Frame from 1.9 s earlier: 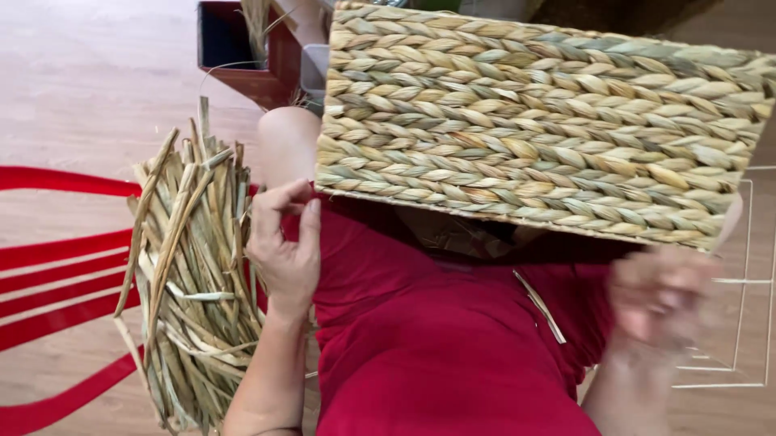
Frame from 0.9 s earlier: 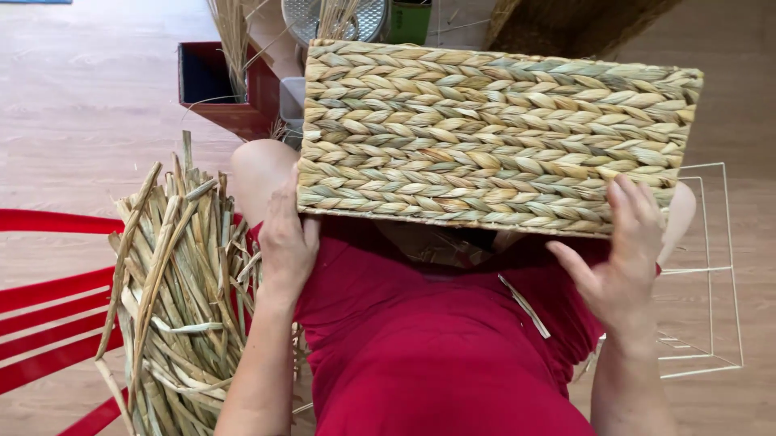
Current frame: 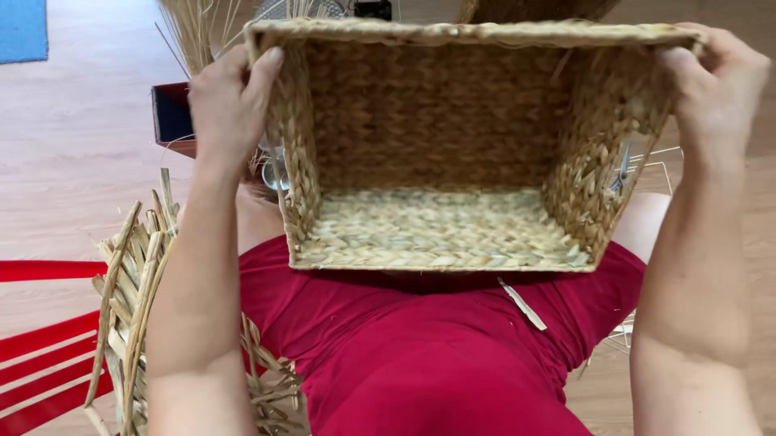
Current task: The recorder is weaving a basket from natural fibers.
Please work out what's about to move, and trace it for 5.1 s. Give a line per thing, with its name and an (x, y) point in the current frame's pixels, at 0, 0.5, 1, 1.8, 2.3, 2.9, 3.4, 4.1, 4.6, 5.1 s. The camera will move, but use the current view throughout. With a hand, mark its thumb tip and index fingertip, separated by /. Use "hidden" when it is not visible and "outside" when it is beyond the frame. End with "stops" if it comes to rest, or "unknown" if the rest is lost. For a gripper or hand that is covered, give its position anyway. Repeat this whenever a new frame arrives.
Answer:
rectangular woven basket: (455, 148) (431, 121) (425, 128) (422, 129) (418, 129) (410, 128) (429, 130) (431, 114) stops
metal scissors: (621, 170) (621, 170) (621, 170) (621, 170) (621, 170) (613, 157) (752, 199) (494, 219) (344, 161) (399, 169)
long dried fiber strip: hidden hidden hidden hidden hidden (625, 159) (739, 194) (694, 201) (670, 285) (644, 316)
left hand: (272, 58)/(261, 76) (305, 109)/(285, 61) (297, 111)/(285, 68) (296, 106)/(292, 76) (304, 101)/(300, 84) (300, 104)/(295, 95) (298, 98)/(273, 70) (513, 215)/(521, 203) (342, 120)/(360, 126) (403, 128)/(418, 136)
right hand: (671, 57)/(673, 33) (581, 83)/(585, 64) (498, 102)/(502, 107) (676, 125)/(688, 110) (594, 214)/(622, 211) (631, 188)/(638, 184) (741, 215)/(754, 199) (590, 212)/(575, 206) outside/(764, 256) (712, 282)/(705, 290)

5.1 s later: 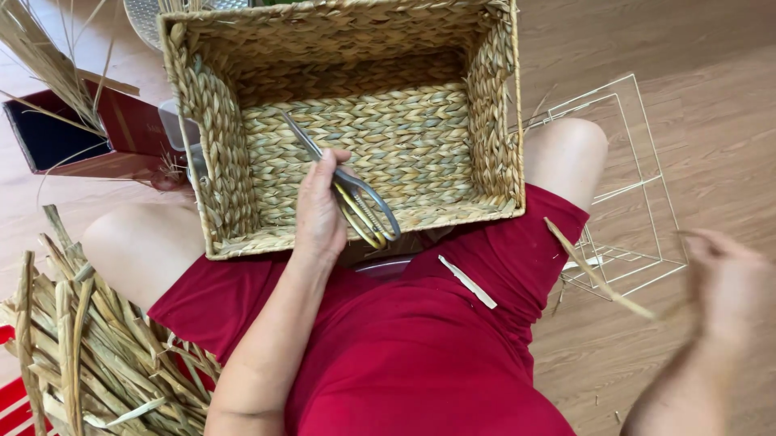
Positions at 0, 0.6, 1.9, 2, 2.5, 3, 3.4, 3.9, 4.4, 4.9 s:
rectangular woven basket: (352, 131) (352, 131) (368, 156) (370, 155) (369, 157) (369, 162) (373, 155) stops
metal scissors: (342, 179) (371, 172) (537, 101) (526, 102) (538, 74) (520, 61) (533, 89) (517, 67) (494, 76) (491, 71)
long dried fiber strip: (606, 283) (563, 284) hidden hidden hidden hidden hidden hidden hidden hidden
left hand: (324, 154)/(344, 157) (367, 154)/(386, 151) (495, 116)/(490, 119) (496, 116)/(491, 119) (449, 106)/(452, 88) (474, 102)/(472, 104) (469, 100)/(466, 109) (448, 91)/(453, 95) (442, 89)/(442, 101) (439, 87)/(442, 94)
right hand: (665, 239)/(660, 246) (596, 225)/(593, 227) (552, 104)/(552, 86) (542, 111)/(545, 90) (553, 85)/(561, 69) (510, 102)/(518, 74) (506, 127)/(512, 110) (522, 91)/(534, 42) (489, 79)/(516, 60) (477, 83)/(507, 62)

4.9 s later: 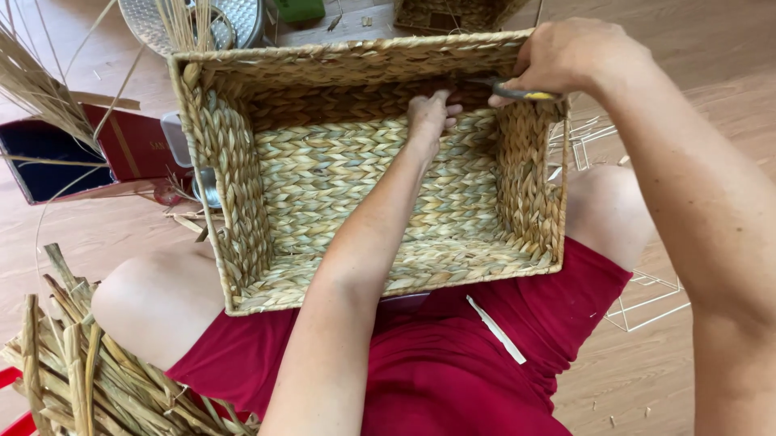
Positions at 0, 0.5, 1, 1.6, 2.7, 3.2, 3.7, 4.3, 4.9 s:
metal scissors: (507, 90) (499, 91) (494, 90) (502, 93) (497, 86) (494, 88) (498, 84) (490, 86) (502, 88)
left hand: (446, 90)/(448, 97) (441, 91)/(443, 99) (447, 87)/(450, 92) (445, 95)/(442, 106) (446, 93)/(439, 100) (441, 94)/(434, 100) (449, 91)/(448, 98) (450, 94)/(447, 102) (419, 85)/(412, 98)
right hand: (493, 105)/(525, 81) (489, 101)/(535, 78) (479, 99)/(523, 87) (497, 105)/(508, 87) (484, 106)/(509, 82) (483, 116)/(517, 70) (477, 108)/(529, 67) (475, 107)/(528, 77) (488, 110)/(507, 81)

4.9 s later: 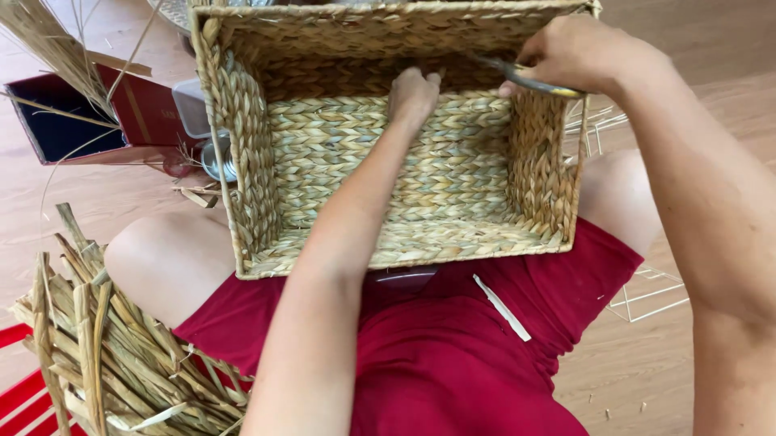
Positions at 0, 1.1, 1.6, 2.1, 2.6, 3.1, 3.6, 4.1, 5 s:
rectangular woven basket: (393, 140) (393, 140) (393, 140) (390, 144) (391, 143) (397, 130) (400, 117) (409, 116) (399, 110)
metal scissors: (521, 76) (677, 120) (588, 120) (567, 128) (562, 144) (519, 163) (646, 90) (650, 130) (662, 133)
left hand: (435, 72)/(427, 85) (485, 151)/(504, 146) (500, 158)/(498, 148) (500, 154)/(505, 140) (497, 152)/(500, 153) (475, 139)/(472, 138) (150, 115)/(126, 91) (186, 135)/(153, 90) (163, 135)/(117, 99)
right hand: (507, 97)/(527, 70) (709, 132)/(652, 110) (582, 156)/(608, 103) (545, 161)/(561, 142) (522, 164)/(531, 150) (540, 181)/(556, 165) (626, 87)/(626, 93) (626, 122)/(640, 98) (639, 135)/(664, 103)

